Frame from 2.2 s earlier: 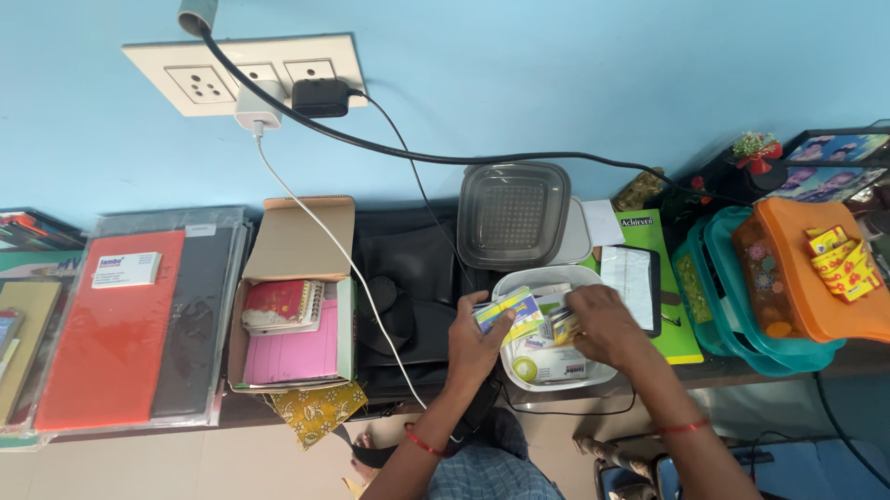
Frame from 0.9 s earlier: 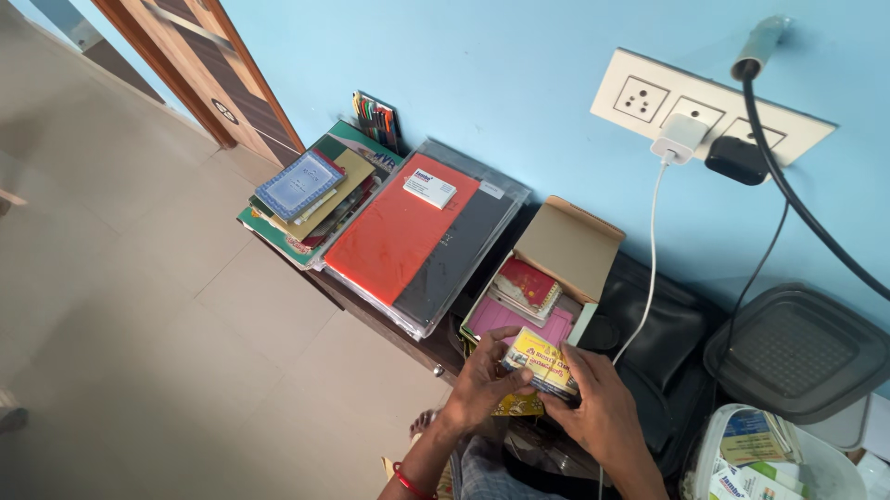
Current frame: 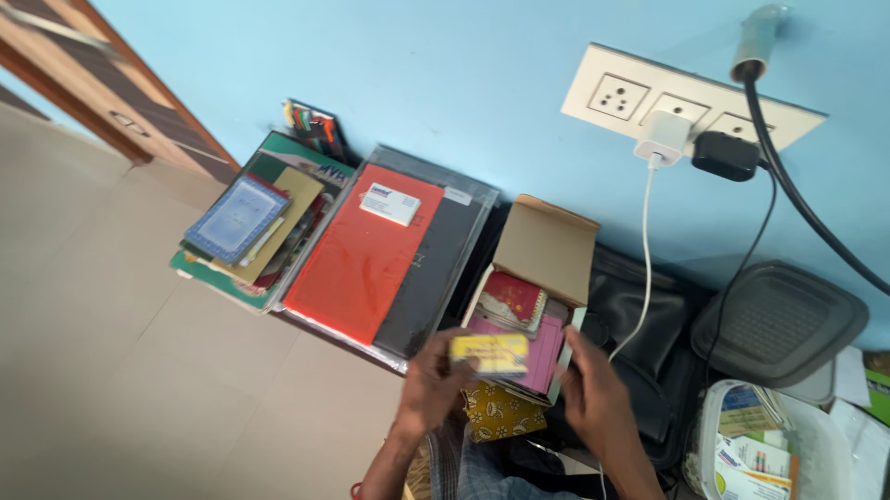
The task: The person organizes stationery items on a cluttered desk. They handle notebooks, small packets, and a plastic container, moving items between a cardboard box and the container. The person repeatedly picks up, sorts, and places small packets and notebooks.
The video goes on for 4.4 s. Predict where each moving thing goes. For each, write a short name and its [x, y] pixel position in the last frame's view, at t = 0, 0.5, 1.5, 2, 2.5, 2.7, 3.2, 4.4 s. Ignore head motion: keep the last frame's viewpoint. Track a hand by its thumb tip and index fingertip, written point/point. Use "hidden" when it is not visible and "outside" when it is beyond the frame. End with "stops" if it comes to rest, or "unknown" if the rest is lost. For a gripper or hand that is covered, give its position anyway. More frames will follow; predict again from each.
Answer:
yellow card bundle: [489, 354] [534, 342] [568, 325] stops
blue and yellow card bundle: [751, 411] [751, 411] [751, 411] [751, 411] [816, 442] [792, 464] [629, 422] [529, 338]
left hand: [475, 359]/[473, 335] [525, 349]/[514, 330] [556, 356]/[542, 324] [774, 475]/[792, 469] [794, 480]/[798, 468] [810, 477]/[789, 435] [679, 469]/[645, 399] [526, 331]/[507, 313]
right hand: [552, 373]/[568, 331] [582, 348]/[596, 323] [594, 366]/[594, 347] [822, 470]/[872, 465] [875, 468]/outside [868, 483]/[856, 448] [666, 446]/[662, 378] [555, 353]/[546, 328]

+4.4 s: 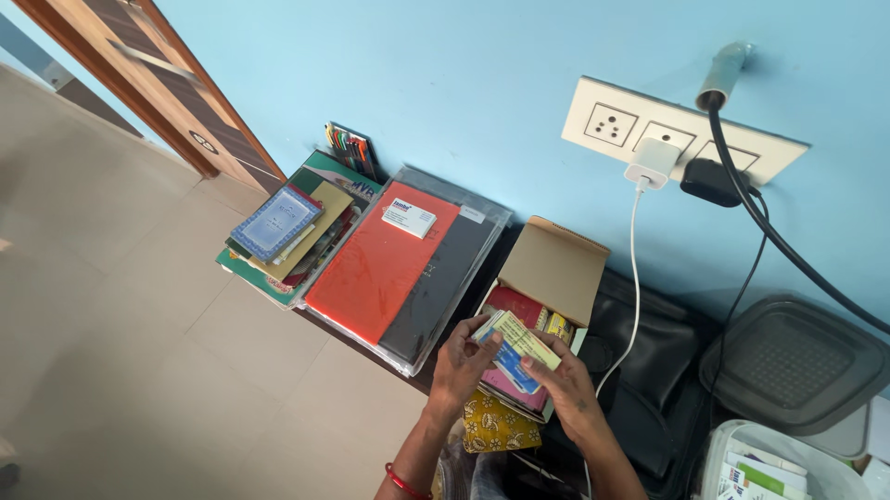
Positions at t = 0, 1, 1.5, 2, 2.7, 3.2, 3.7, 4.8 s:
blue and yellow card bundle: [515, 350] [672, 432] [469, 348] [262, 295] [253, 246] [402, 243] [460, 207] [444, 201]
white plastic container: [779, 469] outside [664, 441] [557, 377] [379, 271] [356, 250] [351, 273] [349, 261]
left hand: [498, 334]/[487, 320] [688, 419]/[668, 386] [455, 340]/[454, 324] [224, 283]/[234, 275] [226, 235]/[234, 230] [324, 219]/[320, 189] [308, 234]/[319, 205] [307, 229]/[315, 200]
right hand: [526, 359]/[525, 338] outside unknown

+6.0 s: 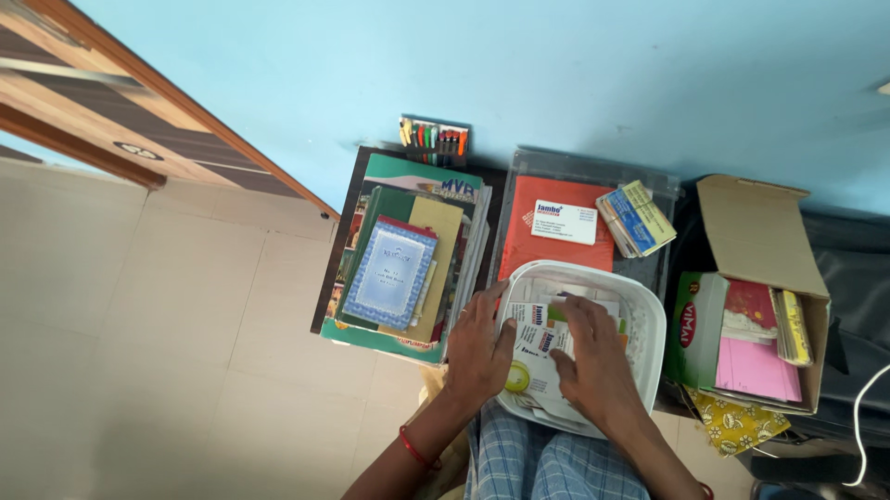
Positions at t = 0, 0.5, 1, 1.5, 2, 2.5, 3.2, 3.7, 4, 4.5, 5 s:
white plastic container: [576, 347] [582, 349] [585, 360] [579, 358] [594, 369] [590, 388] stops
small lime green tape roll: [516, 376] [550, 370] [757, 269] [766, 272] stops
bunch of white business cards: [542, 354] [542, 354] [542, 354] [561, 392] [576, 417] [646, 426] [600, 387] [627, 421] [575, 391] [586, 387] [564, 405]
white card with yellow stripe and colorful pictures: hidden hidden hidden hidden hidden [644, 349] [688, 324] [620, 404] stops
left hand: [509, 322]/[504, 284] [512, 325]/[504, 285] [513, 330]/[508, 291] [509, 331]/[503, 292] [520, 329]/[513, 295] [562, 329]/[555, 303] [527, 311]/[533, 294] [559, 329]/[557, 301] [543, 320]/[540, 290] [539, 329]/[549, 307] [532, 327]/[541, 307]
right hand: [552, 360]/[556, 314] [562, 368]/[560, 351] [772, 259]/[779, 263] [558, 401]/[555, 366] [568, 392]/[568, 373] [652, 330]/[631, 312] [730, 325]/[721, 308] [604, 349]/[624, 286] [593, 327]/[594, 283] [593, 325]/[587, 303] [586, 343]/[586, 329]

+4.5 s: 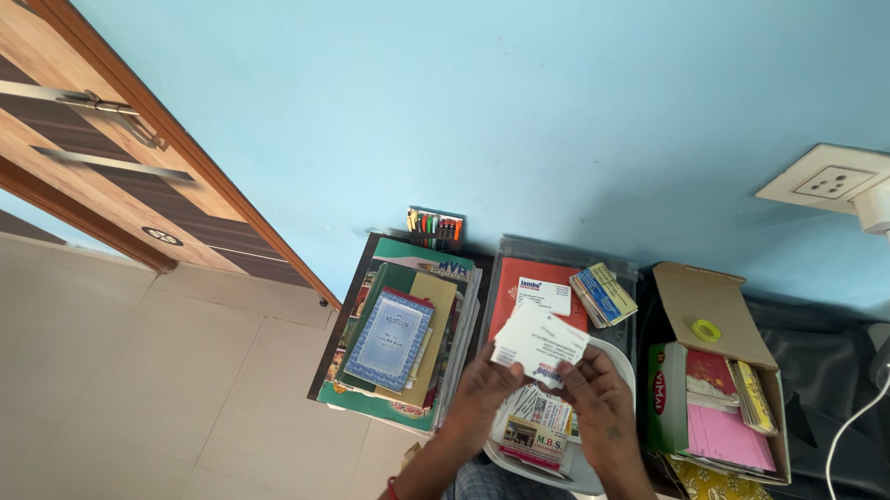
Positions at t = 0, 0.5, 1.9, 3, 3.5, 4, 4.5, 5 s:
bunch of white business cards: [540, 344] [526, 363] [540, 357] [562, 325] [577, 322] [567, 338] [429, 328] [371, 280]
left hand: [518, 363]/[527, 349] [512, 365]/[521, 351] [515, 355]/[525, 343] [519, 342]/[522, 330] [543, 350]/[554, 331] [550, 353]/[549, 331] [451, 351]/[448, 321] [460, 352]/[469, 321]
right hand: [564, 366]/[560, 349] [558, 383]/[559, 373] [614, 352]/[615, 343] [606, 363]/[614, 350] [589, 372]/[602, 337] [583, 379]/[591, 347] [505, 387]/[514, 361] [499, 335]/[504, 299]

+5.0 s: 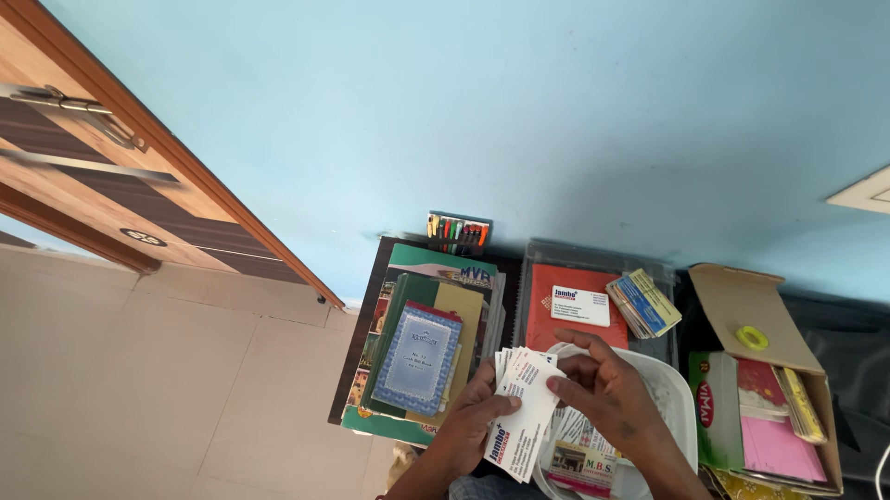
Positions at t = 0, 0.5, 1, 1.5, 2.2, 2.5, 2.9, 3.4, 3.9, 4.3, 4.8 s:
bunch of white business cards: [523, 406] [526, 337] [530, 325] [499, 307] [521, 323] [525, 323] [512, 318] [526, 322] [532, 320] [519, 327] [514, 333]
left hand: [514, 399]/[519, 360] [484, 345]/[506, 336] [522, 332]/[508, 312] [496, 310]/[475, 281] [518, 322]/[500, 293] [520, 322]/[506, 295] [508, 313]/[490, 289] [517, 322]/[504, 291] [527, 321]/[511, 290] [515, 325]/[502, 295] [512, 329]/[498, 302]
right hand: [557, 380]/[557, 337] [564, 344]/[568, 313] [555, 328]/[566, 297] [605, 306]/[607, 296] [545, 319]/[550, 298] [550, 309]/[553, 301] [575, 302]/[583, 284] [575, 302]/[577, 297] [549, 313]/[554, 291] [588, 301]/[591, 285] [575, 305]/[579, 282]

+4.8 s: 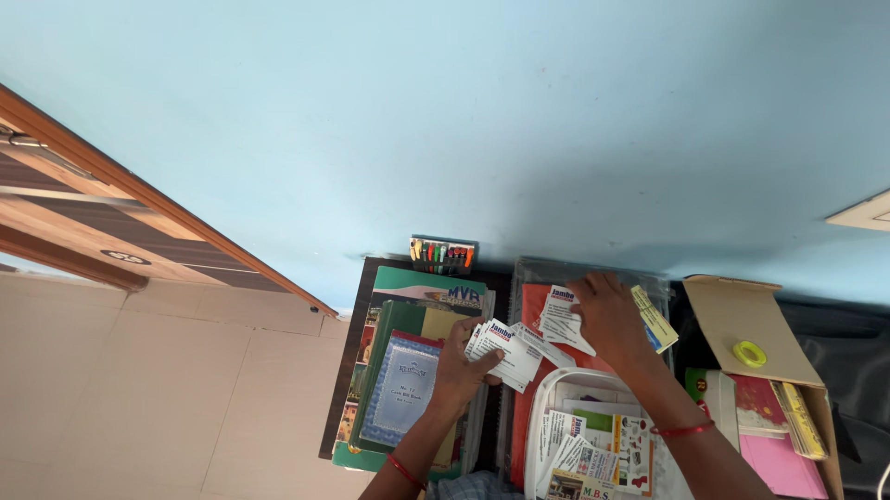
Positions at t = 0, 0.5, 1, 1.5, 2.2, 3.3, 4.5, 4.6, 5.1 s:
bunch of white business cards: [503, 354] [501, 349] [533, 339] [547, 334] [568, 317] [581, 333] [577, 335] [575, 332] [579, 338]
small stack of white Jambo business cards: [562, 325] [562, 325] hidden hidden hidden [594, 314] [591, 345] [589, 344] [594, 352]
left hand: [501, 352]/[485, 322] [496, 348]/[479, 319] [523, 350]/[500, 307] [524, 354]/[510, 311] [506, 329]/[504, 318] [563, 346]/[570, 312] [567, 351]/[570, 318] [569, 353]/[569, 306] [572, 354]/[570, 328]
right hand: [564, 319]/[566, 295] [584, 321]/[580, 310] [544, 346]/[543, 312] [562, 336]/[558, 321] [575, 315]/[570, 300] [601, 347]/[597, 326] [588, 356]/[583, 326] [590, 357]/[584, 320] [601, 358]/[592, 334]

